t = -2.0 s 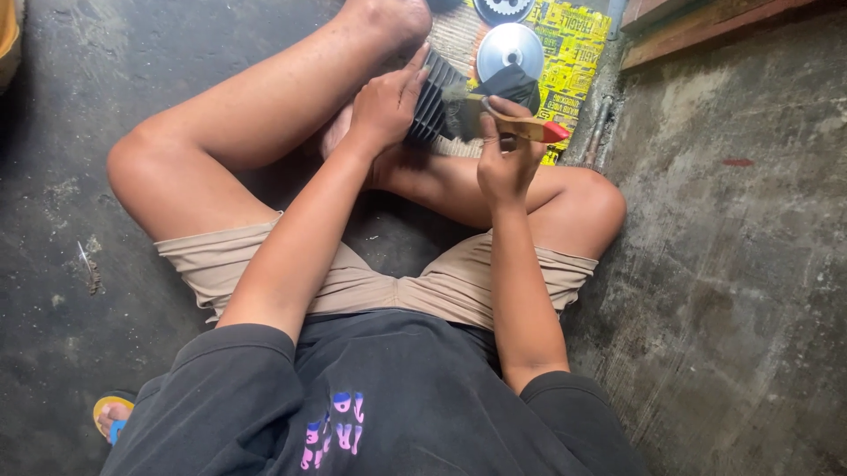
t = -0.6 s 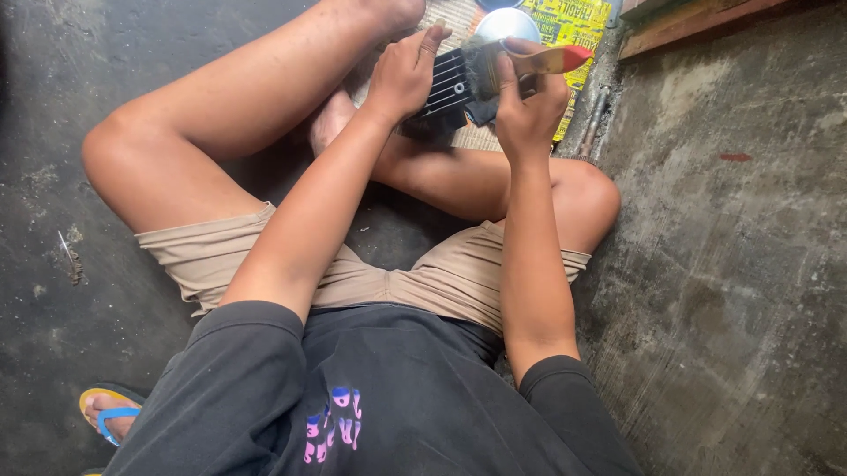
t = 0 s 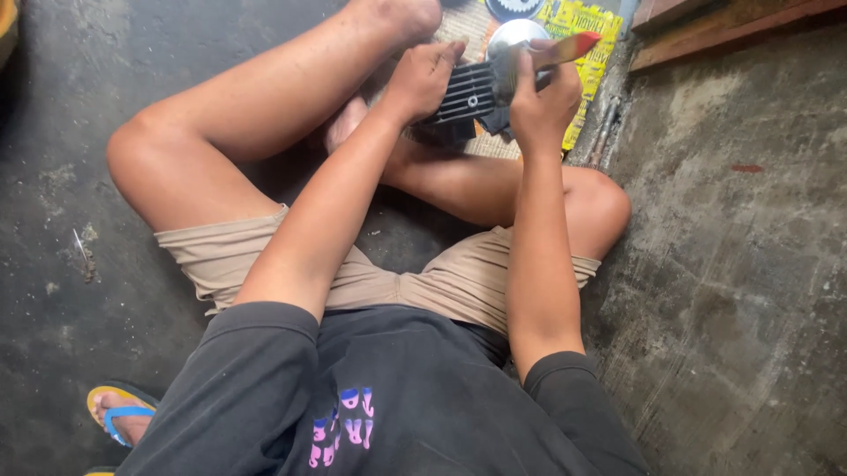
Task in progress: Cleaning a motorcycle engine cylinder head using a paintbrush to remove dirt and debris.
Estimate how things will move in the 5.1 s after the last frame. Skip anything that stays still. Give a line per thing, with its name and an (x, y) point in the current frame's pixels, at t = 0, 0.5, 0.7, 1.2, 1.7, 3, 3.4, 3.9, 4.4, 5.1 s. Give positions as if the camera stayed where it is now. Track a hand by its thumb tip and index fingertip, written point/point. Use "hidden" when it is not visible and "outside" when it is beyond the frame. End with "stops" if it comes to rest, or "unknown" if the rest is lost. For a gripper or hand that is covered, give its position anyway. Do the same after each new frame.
wooden paintbrush with red tip: (540, 58) (542, 71) (558, 63) (544, 68) (564, 75) (559, 54) (551, 57) (555, 51) (548, 61) (532, 63)
left hand: (458, 48)/(455, 71) (458, 44)/(460, 68) (459, 41)/(460, 68) (457, 40)/(459, 66) (459, 43)/(454, 73) (454, 45)/(457, 65) (451, 44)/(458, 67) (449, 41)/(463, 66) (445, 45)/(456, 67) (441, 38)/(457, 65)
right hand: (524, 58)/(530, 47) (534, 65)/(529, 59) (548, 54)/(546, 51) (533, 60)/(530, 55) (551, 67)/(554, 61) (540, 50)/(546, 49) (539, 58)/(543, 52) (538, 48)/(547, 42) (528, 62)/(536, 50) (513, 60)/(520, 52)

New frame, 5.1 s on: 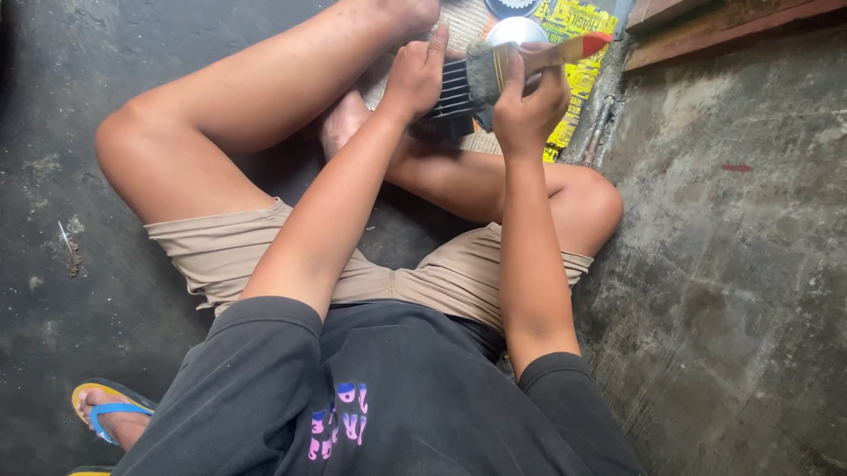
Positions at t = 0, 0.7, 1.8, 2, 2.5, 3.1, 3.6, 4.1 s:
wooden paintbrush with red tip: (533, 61) (531, 69) (534, 60) (550, 58) (557, 62) (560, 82) (544, 84) (553, 78)
left hand: (443, 34)/(457, 62) (445, 36)/(460, 58) (439, 43)/(451, 65) (441, 43)/(452, 68) (447, 48)/(458, 70) (483, 119)/(465, 61) (470, 114)/(457, 57) (471, 114)/(462, 58)
right hand: (515, 57)/(522, 49) (516, 58)/(524, 47) (512, 59)/(519, 45) (531, 55)/(538, 49) (539, 64)/(545, 56) (544, 73)/(551, 69) (525, 79)/(533, 69) (537, 69)/(542, 60)

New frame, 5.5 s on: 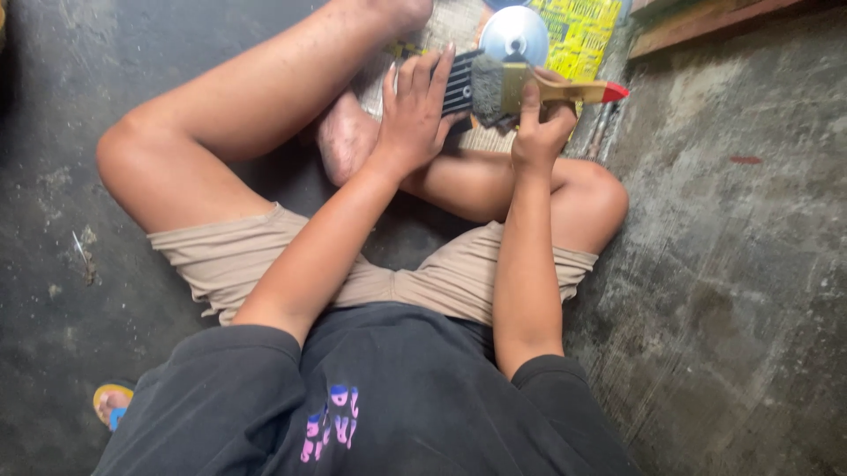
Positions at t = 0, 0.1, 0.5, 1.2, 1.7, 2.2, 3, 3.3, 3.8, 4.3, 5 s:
wooden paintbrush with red tip: (544, 91) (551, 89) (539, 100) (567, 75) (561, 56) (559, 72) (551, 68) (558, 69) (545, 70) (527, 76) (537, 64)
left hand: (459, 112)/(446, 48) (458, 111)/(444, 48) (458, 113)/(446, 48) (459, 119)/(450, 55) (457, 115)/(449, 49) (455, 116)/(447, 49) (457, 118)/(446, 50) (456, 127)/(457, 55) stops
right hand: (528, 85)/(533, 73) (536, 86)/(544, 75) (523, 95)/(534, 79) (548, 66)/(556, 55) (542, 50)/(550, 42) (542, 65)/(550, 57) (532, 65)/(538, 51) (542, 67)/(554, 69) (526, 63)/(533, 54) (509, 75)/(518, 59) (517, 60)/(526, 44)

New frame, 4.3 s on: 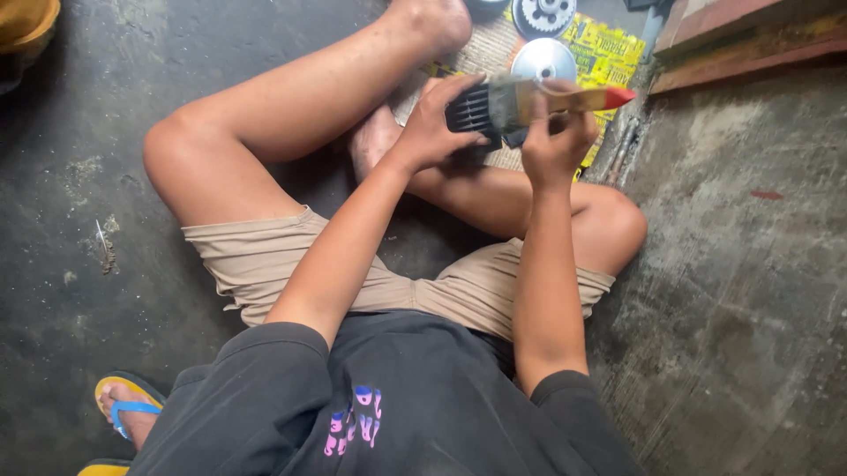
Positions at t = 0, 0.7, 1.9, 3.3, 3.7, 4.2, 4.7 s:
wooden paintbrush with red tip: (555, 100) (566, 91) (570, 94) (581, 100) (575, 107) (583, 112) (585, 106)
right hand: (537, 98)/(547, 84) (547, 85)/(557, 71) (550, 87)/(558, 76) (564, 89)/(570, 80) (559, 96)/(569, 86) (568, 102)/(575, 96) (569, 99)/(578, 89)

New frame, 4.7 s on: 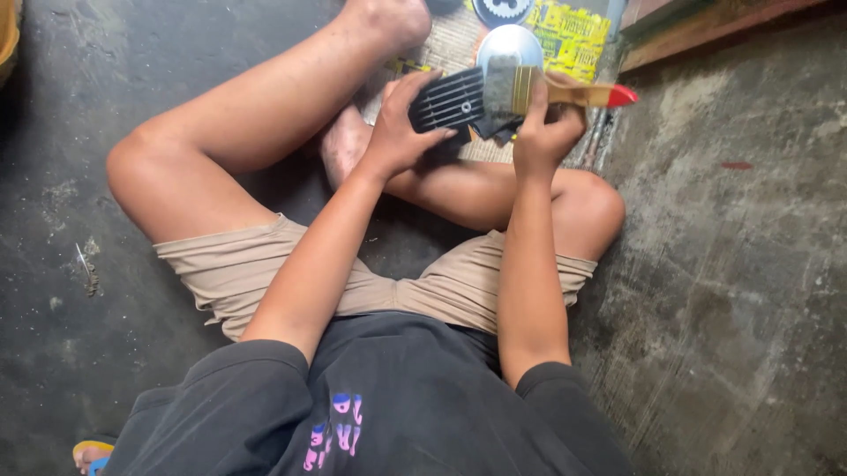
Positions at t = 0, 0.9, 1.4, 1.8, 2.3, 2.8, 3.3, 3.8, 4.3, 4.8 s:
wooden paintbrush with red tip: (555, 93) (535, 89) (533, 98) (535, 99) (536, 79) (534, 80) (523, 87) (497, 82) (514, 73) (516, 50)
black finned engine cylinder head: (447, 107) (448, 91) (450, 96) (447, 89) (444, 82) (443, 92) (436, 85) stops
left hand: (448, 139)/(439, 74) (464, 124)/(430, 75) (431, 140)/(464, 41) (452, 133)/(455, 45) (442, 140)/(439, 39) (425, 135)/(440, 52) (432, 131)/(429, 47) (454, 129)/(419, 56) (450, 134)/(417, 57) (457, 126)/(414, 54)
right hand: (538, 86)/(546, 76) (516, 83)/(528, 67) (516, 91)/(523, 80) (525, 87)/(534, 76) (524, 69)/(533, 59) (517, 73)/(526, 62) (503, 79)/(511, 63) (479, 79)/(486, 61) (493, 70)/(499, 60) (500, 45)/(509, 29)

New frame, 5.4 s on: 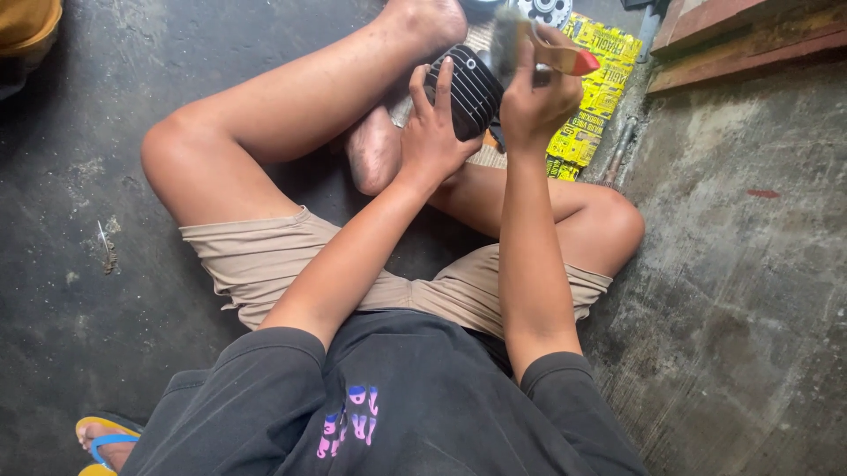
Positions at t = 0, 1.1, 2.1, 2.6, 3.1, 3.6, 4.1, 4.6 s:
wooden paintbrush with red tip: (543, 53) (526, 78) (551, 117) (542, 116) (553, 131) (551, 122) (553, 119) (535, 114)
left hand: (477, 136)/(444, 61) (481, 138)/(444, 64) (479, 140)/(445, 67) (472, 66)/(467, 56) (481, 71)/(470, 68) (471, 63)/(460, 64) (470, 69)/(456, 65) (488, 84)/(456, 65)
right hand: (526, 42)/(537, 27) (508, 73)/(513, 64) (545, 109)/(551, 104) (525, 108)/(537, 98) (549, 121)/(551, 113) (544, 113)/(547, 105) (549, 107)/(550, 101) (525, 109)/(532, 102)

